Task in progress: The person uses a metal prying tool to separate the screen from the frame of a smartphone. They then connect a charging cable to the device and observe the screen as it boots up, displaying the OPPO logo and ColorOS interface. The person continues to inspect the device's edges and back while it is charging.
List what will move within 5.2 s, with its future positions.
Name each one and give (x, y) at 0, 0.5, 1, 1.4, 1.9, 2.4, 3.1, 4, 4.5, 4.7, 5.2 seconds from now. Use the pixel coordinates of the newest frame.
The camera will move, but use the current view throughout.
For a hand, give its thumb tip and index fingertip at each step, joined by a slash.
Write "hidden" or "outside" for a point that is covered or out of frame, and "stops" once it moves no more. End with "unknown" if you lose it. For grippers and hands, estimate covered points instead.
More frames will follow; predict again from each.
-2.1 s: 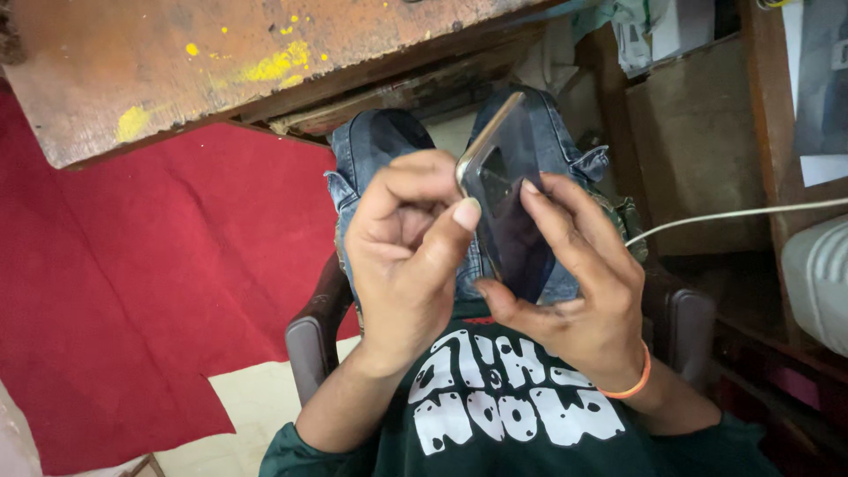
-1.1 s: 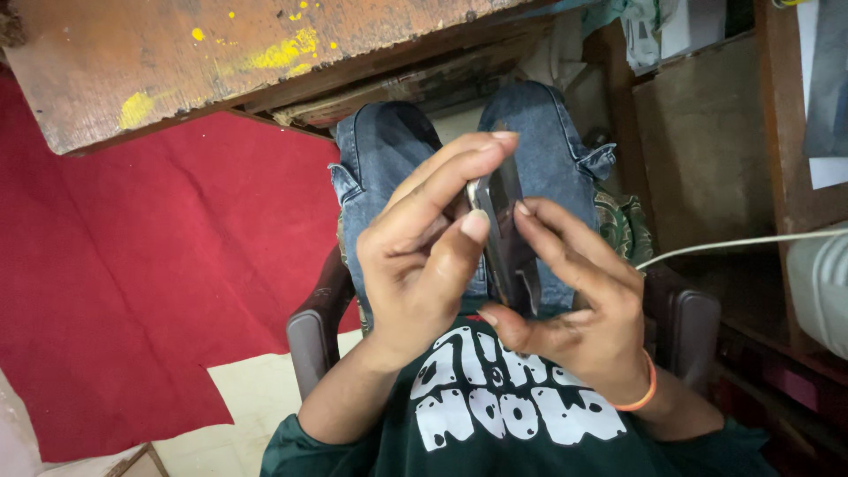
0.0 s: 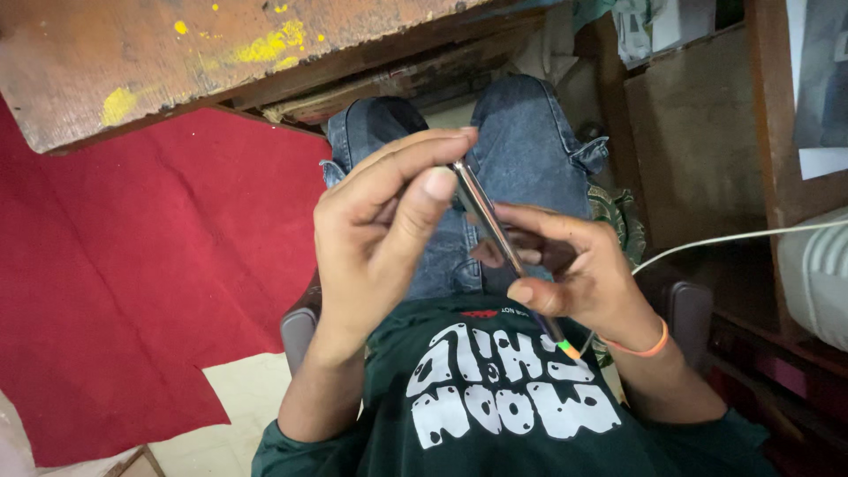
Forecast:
purple smartphone: (504, 245) (488, 245) (503, 216) (505, 223) (506, 227) (510, 231) (555, 249) (524, 211) (531, 209) (528, 214) (546, 203)
white charging cable with green and orange protector: (702, 241) (698, 229) (709, 218) (715, 215) (715, 215) (708, 207) (725, 239) (700, 253) (706, 257) stops
left hand: (445, 176)/(461, 149) (443, 166)/(437, 159) (433, 205)/(426, 176) (413, 221)/(425, 181) (393, 174)/(386, 170) (380, 192)/(382, 167) (428, 204)/(458, 189) (453, 195)/(455, 180) (479, 222)/(465, 189) (478, 214)/(463, 183) (506, 243)/(500, 217)
right hand: (520, 289)/(498, 210) (499, 288)/(491, 210) (501, 293)/(517, 202) (505, 293)/(520, 202) (510, 303)/(514, 211) (513, 314)/(524, 213) (662, 258)/(512, 209) (599, 197)/(486, 216) (593, 187)/(500, 251) (585, 192)/(502, 251) (596, 184)/(522, 237)

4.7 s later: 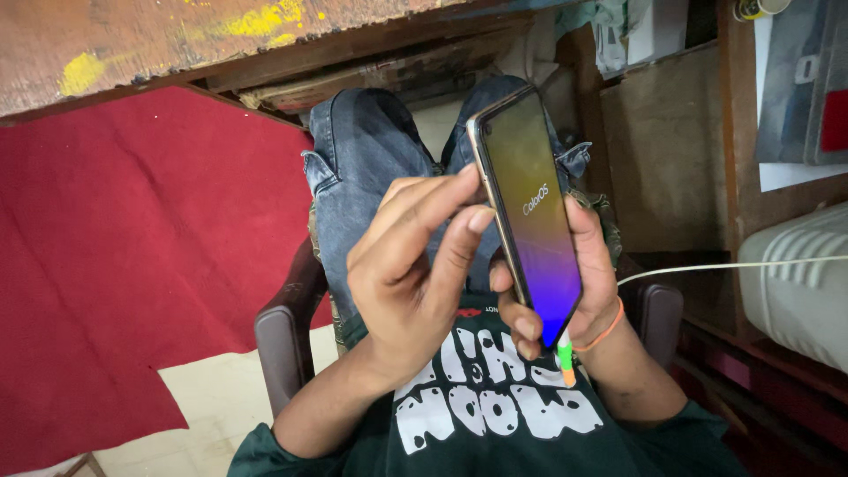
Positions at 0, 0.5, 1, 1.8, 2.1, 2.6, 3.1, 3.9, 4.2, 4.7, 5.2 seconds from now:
purple smartphone: (530, 216) (547, 206) (534, 212) (533, 209) (535, 211) (537, 207) (548, 195) (554, 185) (562, 182) (574, 170) (585, 163)
white charging cable with green and orange protector: (696, 266) (694, 270) (697, 272) (699, 271) (696, 272) (699, 279) (708, 264) (715, 263) (715, 266) (722, 267) (726, 259)
left hand: (485, 214)/(473, 181) (510, 245)/(509, 217) (483, 211)/(477, 181) (477, 190)/(474, 170) (481, 192)/(477, 169) (480, 191)/(478, 175) (488, 212)/(489, 190) (494, 221)/(502, 200) (498, 226)/(514, 200) (527, 272)/(518, 206) (554, 329)/(526, 209)
right hand: (579, 197)/(499, 253) (589, 190)/(519, 239) (582, 194)/(501, 235) (591, 195)/(501, 218) (587, 195)/(503, 227) (590, 195)/(500, 219) (599, 184)/(503, 214) (608, 183)/(518, 201) (611, 178)/(530, 204) (625, 169)/(539, 194) (632, 169)/(534, 196)

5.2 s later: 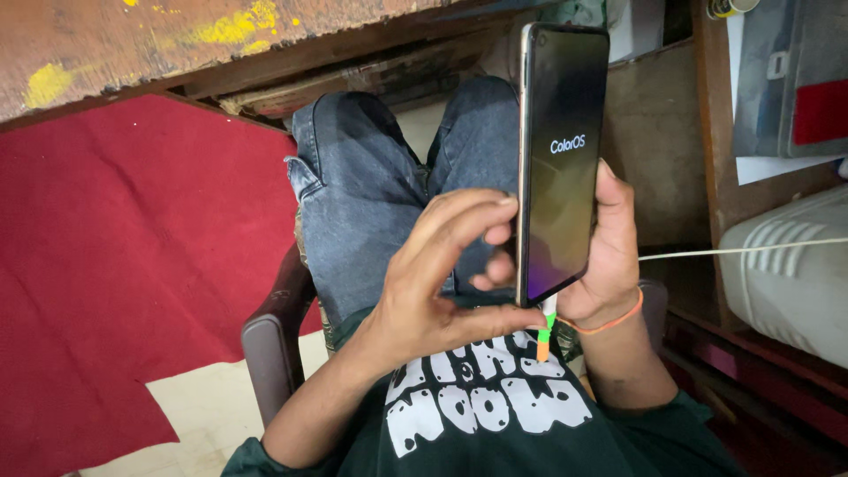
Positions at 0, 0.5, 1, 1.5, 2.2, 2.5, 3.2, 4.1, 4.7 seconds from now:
purple smartphone: (562, 162) (557, 165) (554, 159) (529, 160) (544, 161) (550, 150) (533, 133) (521, 137) (519, 134)
white charging cable with green and orange protector: (702, 252) (701, 250) (700, 256) (700, 262) (690, 207) (691, 201) (698, 163) (720, 157) (716, 163)
left hand: (538, 327)/(504, 209) (539, 326)/(506, 203) (534, 323)/(502, 228) (472, 302)/(448, 255) (510, 268)/(490, 242) (504, 275)/(484, 256) (507, 205)/(502, 182) (436, 193)/(429, 197) (477, 207)/(471, 195)
right hand: (610, 166)/(515, 196) (607, 164)/(516, 196) (602, 166)/(515, 199) (605, 177)/(482, 195) (589, 255)/(506, 182) (557, 270)/(536, 157) (489, 240)/(574, 153) (486, 222)/(557, 143) (483, 216)/(556, 137)

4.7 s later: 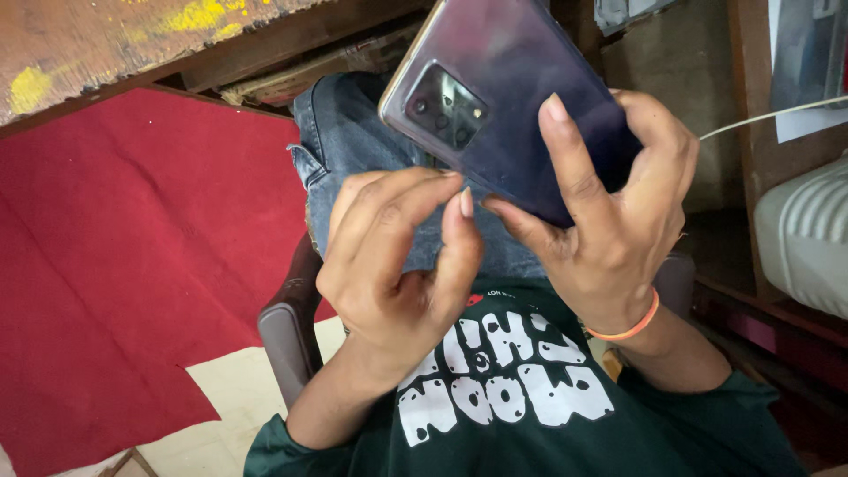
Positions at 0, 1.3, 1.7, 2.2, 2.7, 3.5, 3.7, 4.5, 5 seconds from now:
purple smartphone: (510, 106) (493, 110) (482, 105) (470, 121) (504, 114) (517, 112) (511, 108) (557, 116) (556, 113)
white charging cable with green and orange protector: (749, 121) (724, 139) (717, 138) (704, 157) (716, 131) (739, 120) (737, 119) (702, 196) (702, 203)
left hand: (461, 194)/(450, 183) (258, 155)/(224, 147) (387, 185)/(374, 158) (477, 201)/(463, 181) (484, 216)/(480, 196) (484, 212)/(484, 193) (482, 210)/(483, 189) (454, 240)/(456, 221) (521, 265)/(529, 248)
right hand: (479, 201)/(551, 107) (485, 217)/(527, 106) (487, 224)/(513, 107) (502, 231)/(499, 120) (497, 234)/(550, 114) (487, 220)/(567, 113) (495, 226)/(563, 112) (658, 124)/(499, 143) (659, 119)/(497, 146)

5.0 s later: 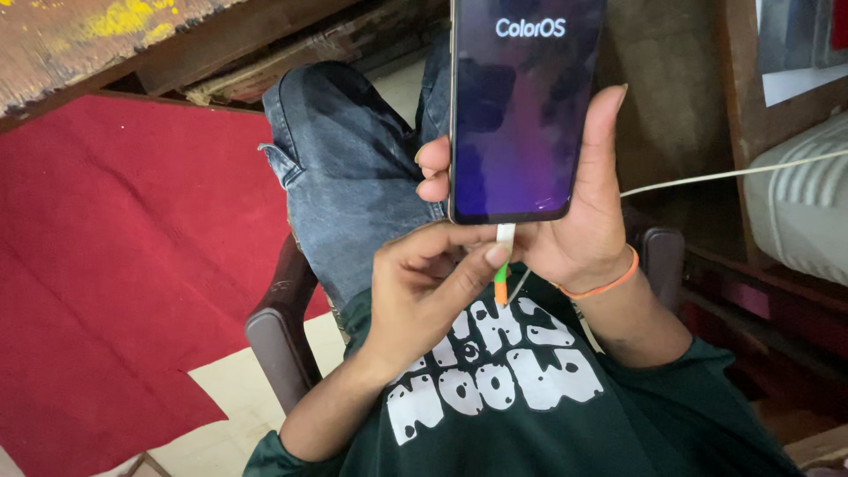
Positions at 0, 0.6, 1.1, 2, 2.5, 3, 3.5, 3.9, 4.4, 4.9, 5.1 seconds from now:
purple smartphone: (521, 93) (500, 92) (516, 93) (517, 94) (511, 93) (506, 103) (513, 101) (522, 94) (525, 96) (520, 102) (507, 109)
white charging cable with green and orange protector: (676, 182) (670, 225) (659, 228) (657, 222) (666, 228) (660, 214) (659, 209) (665, 215) (685, 172) stops
left hand: (495, 255)/(504, 236) (470, 211)/(441, 202) (464, 208)/(461, 202) (462, 228)/(464, 228) (397, 248)/(395, 243) (461, 251)/(452, 231) (468, 251)/(452, 249) (466, 302)/(458, 299) (281, 203)/(278, 193) (262, 202)/(265, 198) (321, 196)/(285, 177)
right hand: (630, 94)/(461, 132) (593, 93)/(472, 118) (603, 107)/(479, 114) (604, 105)/(484, 124) (582, 102)/(490, 129) (587, 105)/(470, 159) (606, 99)/(492, 138) (600, 96)/(499, 138) (634, 125)/(473, 178) (634, 135)/(466, 193) (629, 137)/(459, 173)

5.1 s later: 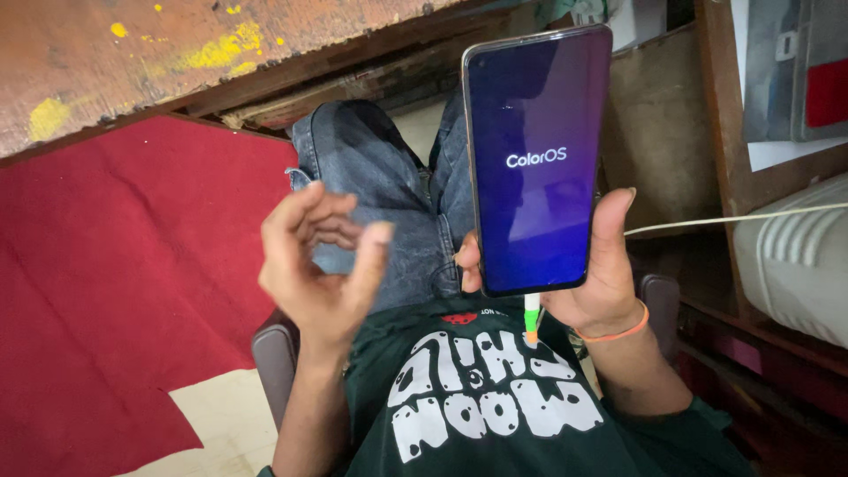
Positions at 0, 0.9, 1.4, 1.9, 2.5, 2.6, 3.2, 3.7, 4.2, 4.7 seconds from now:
purple smartphone: (535, 162) (603, 70) outside outside outside outside outside outside outside outside
white charging cable with green and orange protector: (689, 223) (844, 240) outside outside outside outside outside outside outside outside
left hand: (365, 222)/(338, 203) (453, 212)/(422, 156) (354, 208)/(295, 167) unknown
right hand: (638, 193)/(488, 212) (765, 149)/(531, 122) outside outside outside outside outside outside unknown

